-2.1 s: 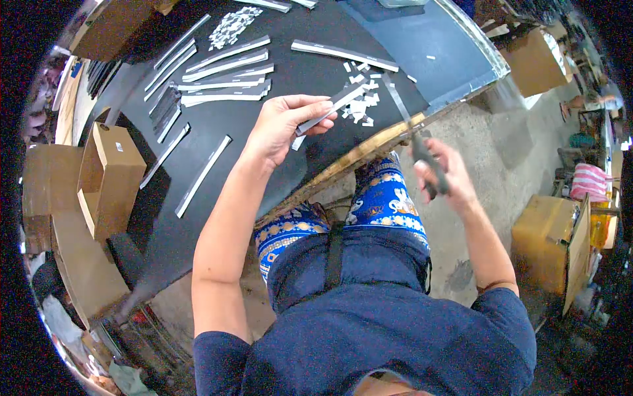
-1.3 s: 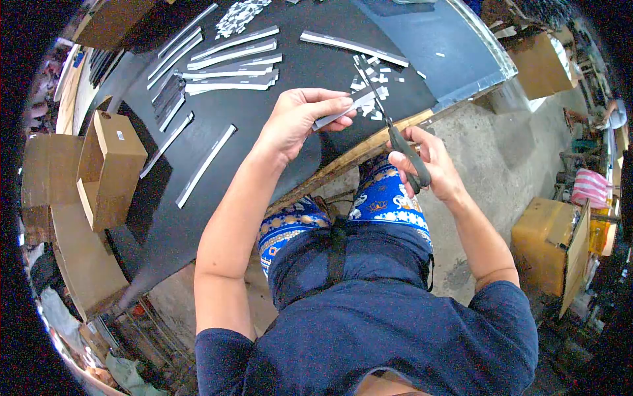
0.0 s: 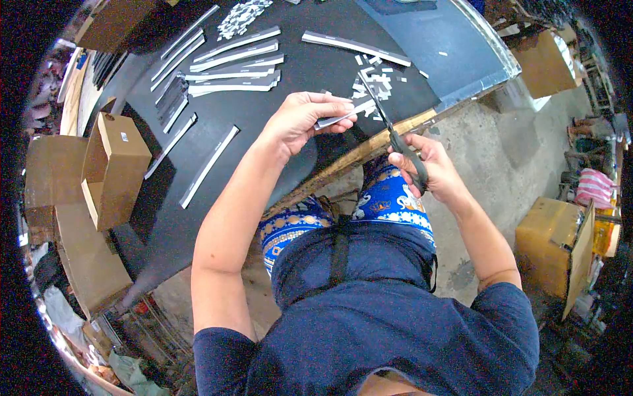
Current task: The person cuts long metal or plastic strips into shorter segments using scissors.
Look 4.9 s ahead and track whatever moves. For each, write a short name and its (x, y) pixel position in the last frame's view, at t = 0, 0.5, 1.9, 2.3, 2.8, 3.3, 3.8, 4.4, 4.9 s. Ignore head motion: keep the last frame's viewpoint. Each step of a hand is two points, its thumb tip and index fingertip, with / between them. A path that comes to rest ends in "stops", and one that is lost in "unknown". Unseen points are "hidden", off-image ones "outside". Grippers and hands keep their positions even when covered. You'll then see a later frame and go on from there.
black-handled scissors: (392, 131) (395, 95) (405, 135) (393, 142) (393, 138) (394, 136) (392, 133) stops
bunch of short grey-white strips: (346, 114) (369, 133) (338, 127) (341, 131) (341, 132) (341, 129) (339, 126) (344, 119) (343, 116)
left hand: (347, 102)/(351, 106) (371, 127)/(370, 121) (350, 100)/(351, 105) (359, 110)/(358, 115) (364, 111)/(362, 116) (366, 108)/(363, 114) (365, 106)/(363, 112) (368, 100)/(367, 106) (366, 100)/(364, 107)
right hand: (391, 158)/(392, 153) (387, 129)/(395, 101) (399, 171)/(403, 148) (389, 176)/(393, 158) (390, 174)/(393, 157) (390, 170)/(394, 153) (388, 167)/(393, 152) (387, 159)/(393, 147) (386, 153)/(394, 151)

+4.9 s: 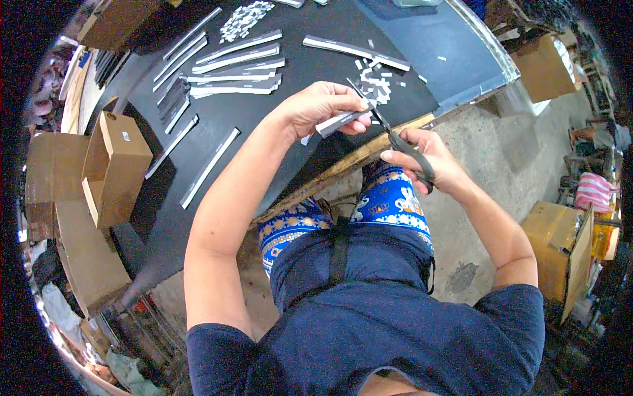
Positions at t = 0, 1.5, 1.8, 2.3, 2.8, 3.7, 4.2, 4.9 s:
black-handled scissors: (390, 133) (427, 64) stops
bunch of short grey-white strips: (343, 119) (264, 125) (261, 132) (265, 137) (263, 142) (266, 139) stops
left hand: (365, 104)/(363, 110) (249, 129)/(252, 125) (241, 137)/(252, 128) (228, 137)/(258, 129) (238, 139)/(259, 131) (232, 137)/(261, 130) unknown
right hand: (385, 156)/(392, 154) (279, 128)/(269, 116) (275, 133)/(267, 122) (275, 140)/(269, 128) (284, 140)/(272, 122) (291, 134)/(280, 120) (288, 138)/(282, 122) (286, 141)/(281, 120)

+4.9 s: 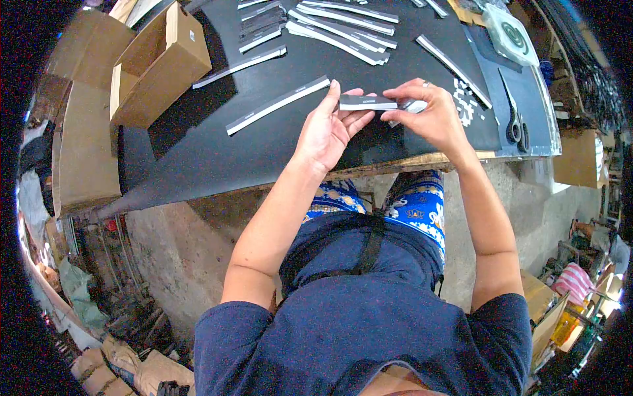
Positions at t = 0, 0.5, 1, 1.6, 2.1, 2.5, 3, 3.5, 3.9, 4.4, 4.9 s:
bunch of short grey-white strips: (368, 103) (363, 106) (367, 105) (360, 103) (344, 110) (343, 127) (346, 129) (347, 137) (352, 124) (347, 126) (264, 36)
short grey-white strip: (408, 112) (408, 112) (408, 112) (408, 112) (408, 112) (407, 113) (361, 114) (352, 126) (355, 122) (349, 124) (263, 34)
left hand: (331, 82)/(360, 92) (334, 87)/(361, 95) (333, 85)/(363, 93) (345, 94)/(358, 90) (329, 104)/(332, 96) (329, 130)/(331, 123) (330, 135)/(332, 127) (331, 136)/(330, 102) (338, 132)/(345, 112) (335, 130)/(345, 120) (255, 40)/(258, 32)
right hand: (388, 116)/(389, 95) (359, 118)/(361, 100) (366, 106)/(364, 100) (424, 64)/(425, 59) (416, 102)/(409, 85) (416, 117)/(411, 106) (373, 113)/(369, 107) (371, 88)/(357, 87) (407, 109)/(390, 86) (397, 101)/(387, 88) (393, 114)/(395, 104)

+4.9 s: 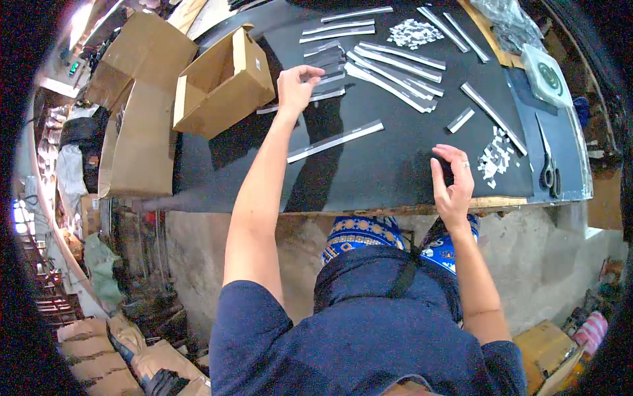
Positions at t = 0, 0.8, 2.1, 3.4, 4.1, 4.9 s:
long grey-white strip: (334, 141) (334, 141) (371, 166) (380, 172) (397, 176) (391, 155)
left hand: (317, 78)/(321, 70) (332, 133)/(330, 124) (389, 165)/(390, 159) (381, 172)/(384, 165) (396, 171)/(400, 167) (392, 156)/(393, 151)
right hand: (436, 161)/(438, 152) (421, 149)/(419, 137) (410, 162)/(408, 146) (413, 166)/(412, 164) (445, 158)/(433, 147) (437, 149)/(434, 144)

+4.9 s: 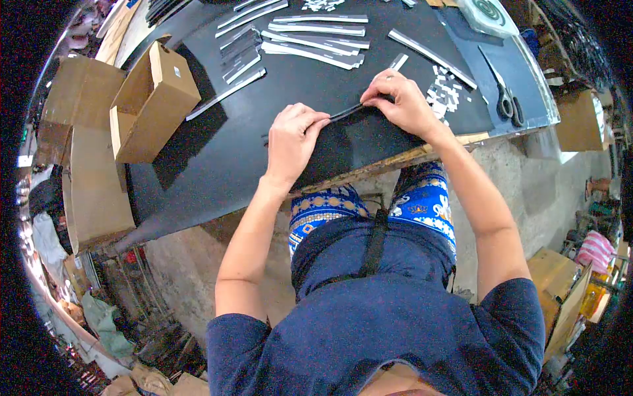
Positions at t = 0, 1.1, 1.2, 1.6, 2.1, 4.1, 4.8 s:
short grey-white strip: (397, 64) (397, 64) (397, 64) (398, 61) (381, 77) (347, 111) (347, 116)
right hand: (371, 102)/(367, 98) (383, 95)/(380, 90) (399, 76)/(393, 68) (404, 60)/(399, 50) (396, 73)/(391, 69) (358, 112)/(357, 108) (359, 110)/(343, 78)

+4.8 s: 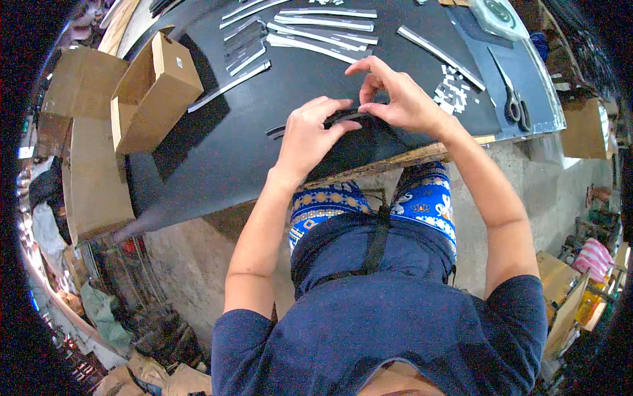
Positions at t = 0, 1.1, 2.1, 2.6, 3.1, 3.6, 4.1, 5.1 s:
black-handled scissors: (512, 93) (512, 93) (512, 93) (512, 93) (512, 102) (517, 140) (452, 146) (450, 136)
short grey-white strip: (354, 113) (383, 118) (384, 124) (392, 119) (411, 104) (413, 107) stops
long grey-white strip: (324, 119) (359, 136) (359, 139) (370, 134) (386, 118) (388, 120) stops
left hand: (351, 120)/(347, 107) (379, 121)/(377, 115) (382, 122)/(382, 122) (390, 117)/(391, 118) (410, 99)/(409, 104) unknown
right hand: (366, 107)/(351, 73) (390, 109)/(385, 110) (394, 130)/(385, 97) (416, 135)/(412, 100) (516, 124)/(528, 111) (514, 152)/(520, 143) (448, 171)/(448, 163) (448, 158)/(447, 158)

